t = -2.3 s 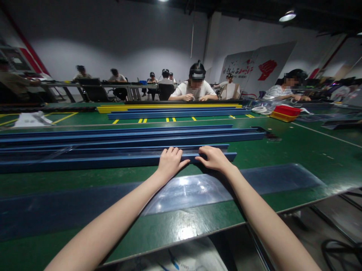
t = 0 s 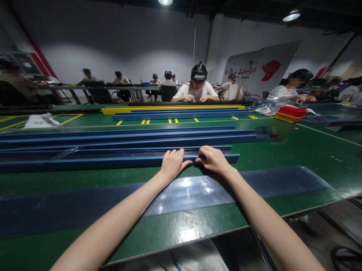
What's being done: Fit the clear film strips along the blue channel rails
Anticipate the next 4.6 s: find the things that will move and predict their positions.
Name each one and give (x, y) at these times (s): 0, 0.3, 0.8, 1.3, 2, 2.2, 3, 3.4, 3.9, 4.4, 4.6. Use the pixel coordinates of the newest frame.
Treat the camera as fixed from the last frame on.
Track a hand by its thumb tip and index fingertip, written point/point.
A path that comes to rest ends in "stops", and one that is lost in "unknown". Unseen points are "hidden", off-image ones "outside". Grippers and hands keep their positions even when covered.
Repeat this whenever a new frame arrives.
long blue channel rail: (120, 161) (120, 162) (119, 162) (119, 162) (124, 162) (128, 162) (129, 162) (131, 162) (133, 162) stops
clear film strip: (115, 154) (115, 154) (115, 154) (115, 154) (121, 154) (125, 154) (126, 155) (127, 154) (130, 155) stops
right hand: (197, 159)/(200, 158) (197, 159)/(200, 158) (196, 159)/(199, 158) (195, 158)/(196, 158) (206, 157)/(208, 158) (210, 157)/(213, 158) (200, 158)/(203, 158) (204, 157)/(207, 158) (209, 157)/(211, 158) (201, 159)/(202, 158) (202, 159)/(203, 159)

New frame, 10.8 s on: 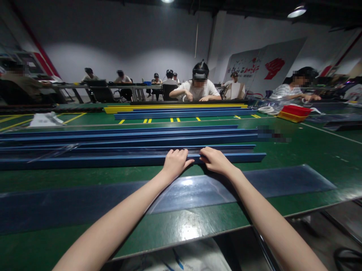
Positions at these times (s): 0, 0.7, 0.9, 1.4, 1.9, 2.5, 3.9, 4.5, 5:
long blue channel rail: (137, 161) (138, 161) (141, 160) (142, 161) (143, 160) (146, 160) (149, 160) (155, 160) (155, 160)
clear film strip: (134, 153) (134, 152) (136, 152) (138, 152) (139, 152) (141, 153) (144, 153) (149, 153) (149, 153)
right hand: (202, 158)/(201, 159) (206, 157)/(205, 159) (210, 157)/(208, 158) (213, 157)/(211, 158) (202, 157)/(205, 158) (206, 157)/(210, 158) (201, 157)/(206, 157) (210, 156)/(215, 157) (204, 158)/(208, 157)

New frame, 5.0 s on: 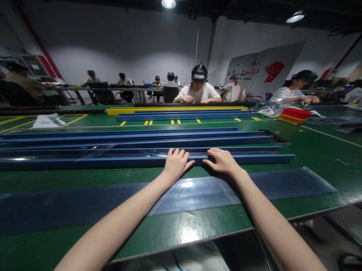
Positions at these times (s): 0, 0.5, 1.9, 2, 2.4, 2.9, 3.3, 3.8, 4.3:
right hand: (205, 160)/(209, 160) (205, 159)/(210, 160) (205, 161)/(203, 158) (205, 161)/(203, 158) (204, 162)/(202, 158) (205, 162)/(202, 158) stops

